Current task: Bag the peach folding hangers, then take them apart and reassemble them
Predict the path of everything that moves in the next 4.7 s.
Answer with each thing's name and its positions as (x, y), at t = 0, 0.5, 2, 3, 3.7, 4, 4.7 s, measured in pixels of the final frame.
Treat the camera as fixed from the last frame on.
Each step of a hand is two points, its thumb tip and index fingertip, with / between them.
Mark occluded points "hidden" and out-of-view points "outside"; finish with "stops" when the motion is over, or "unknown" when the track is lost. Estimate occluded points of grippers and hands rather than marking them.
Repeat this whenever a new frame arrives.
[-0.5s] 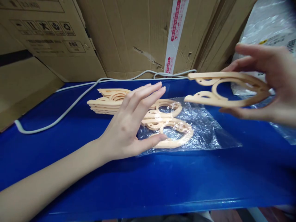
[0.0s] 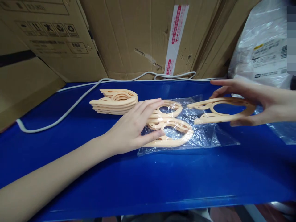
peach folding hanger: (221, 110) (180, 116) (173, 118) (171, 117) (175, 124) (174, 124) hidden
clear plastic bag of peach hangers: (181, 125) (180, 125) (184, 125) (187, 129) (175, 126) (172, 125) (176, 109)
left hand: (165, 134)/(168, 103) (166, 136)/(168, 105) (177, 148)/(183, 120) (204, 192)/(205, 146) (238, 194)/(291, 193) (224, 180)/(224, 177) (166, 126)/(171, 129)
right hand: (227, 116)/(210, 84) (193, 127)/(186, 88) (198, 104)/(200, 82) (196, 106)/(190, 100) (187, 104)/(187, 110) (185, 104)/(186, 109) (195, 99)/(189, 90)

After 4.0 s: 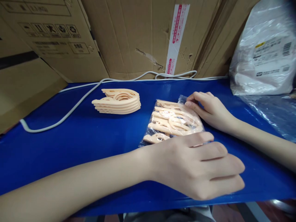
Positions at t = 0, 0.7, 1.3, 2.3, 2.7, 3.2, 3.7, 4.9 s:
clear plastic bag of peach hangers: (175, 123) (178, 108) (176, 104) (168, 87) (168, 87) (170, 86) (172, 87) (172, 87)
clear plastic bag: (274, 113) (274, 113) (274, 113) (274, 113) (274, 113) hidden hidden (191, 137)
left hand: (229, 176)/(228, 174) (168, 124)/(174, 127) (169, 122)/(176, 118) (191, 110)/(183, 92) (191, 109)/(182, 91) (186, 119)/(183, 97) (179, 142)/(180, 122) (168, 139)/(157, 114)
right hand: (187, 103)/(189, 107) (197, 98)/(190, 88) (194, 105)/(191, 102) (170, 79)/(170, 81) (170, 78)/(171, 78) unknown

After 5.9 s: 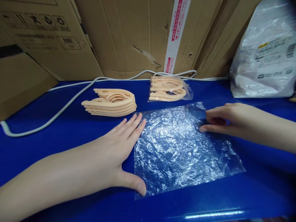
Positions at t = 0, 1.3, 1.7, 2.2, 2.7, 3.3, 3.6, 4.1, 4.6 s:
clear plastic bag: (183, 147) (186, 149) (186, 149) (183, 147) (185, 148) (181, 154) stops
peach folding hanger: (110, 97) (110, 97) (110, 97) (110, 97) (113, 99) (114, 99) (114, 95) (174, 134) (177, 128)
left hand: (139, 190)/(146, 120) (142, 188)/(151, 115) (138, 187)/(148, 114) (145, 125)/(146, 78) (113, 105)/(108, 86) (119, 111)/(114, 93) (120, 108)/(112, 86) (173, 156)/(172, 110) (165, 154)/(166, 102)
right hand: (199, 128)/(217, 130) (194, 179)/(169, 128) (209, 164)/(186, 120) (213, 161)/(188, 121) (214, 148)/(190, 120) (224, 110)/(212, 106) (224, 107)/(212, 104) (203, 144)/(191, 117) (208, 129)/(198, 103)

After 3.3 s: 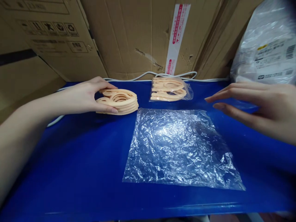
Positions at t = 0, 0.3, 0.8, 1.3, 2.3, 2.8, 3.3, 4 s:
peach folding hanger: (117, 97) (118, 94) (171, 128) (174, 122) (173, 125) stops
left hand: (122, 108)/(118, 92) (123, 105)/(116, 85) (170, 147)/(169, 105) (163, 146)/(164, 98) (163, 149)/(171, 104) (163, 149)/(174, 100) (161, 145)/(171, 105) (159, 143)/(167, 111)
right hand: (219, 107)/(208, 104) (218, 104)/(209, 101) (197, 136)/(186, 111) (201, 122)/(193, 99) (197, 123)/(188, 103) (195, 123)/(187, 104) (197, 125)/(187, 105) (194, 130)/(185, 104)

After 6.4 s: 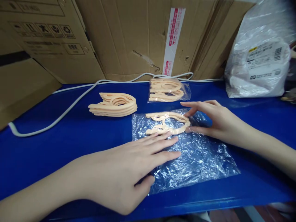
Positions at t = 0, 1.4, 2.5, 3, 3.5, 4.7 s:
clear plastic bag: (184, 149) (179, 154) (175, 151) (176, 147) (177, 141) (179, 144)
peach folding hanger: (168, 123) (161, 127) (156, 125) (156, 123) (159, 118) (159, 118)
peach folding hanger: (113, 101) (113, 101) (113, 101) (113, 101) (113, 101) (160, 118)
left hand: (152, 178)/(182, 156) (152, 139)/(152, 111) (150, 138)/(151, 113) (150, 134)/(155, 115) (145, 119)/(150, 102) (155, 133)/(155, 92)
right hand: (186, 128)/(180, 106) (188, 128)/(181, 115) (186, 133)/(177, 123) (191, 139)/(174, 113) (199, 141)/(182, 112) (197, 127)/(191, 110)

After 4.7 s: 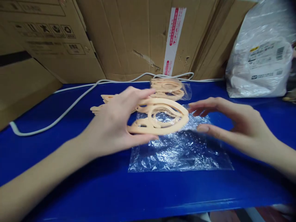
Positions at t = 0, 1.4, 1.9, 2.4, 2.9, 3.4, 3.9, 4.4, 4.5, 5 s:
peach folding hanger: (160, 117) hidden (207, 137) (185, 142) (163, 143) (161, 144) stops
left hand: (155, 132)/(154, 91) (133, 162)/(153, 119) (137, 168)/(150, 119) (150, 160)/(157, 117) (151, 163)/(158, 120) (151, 162)/(156, 119) (151, 161)/(158, 121) (152, 162)/(157, 123) stops

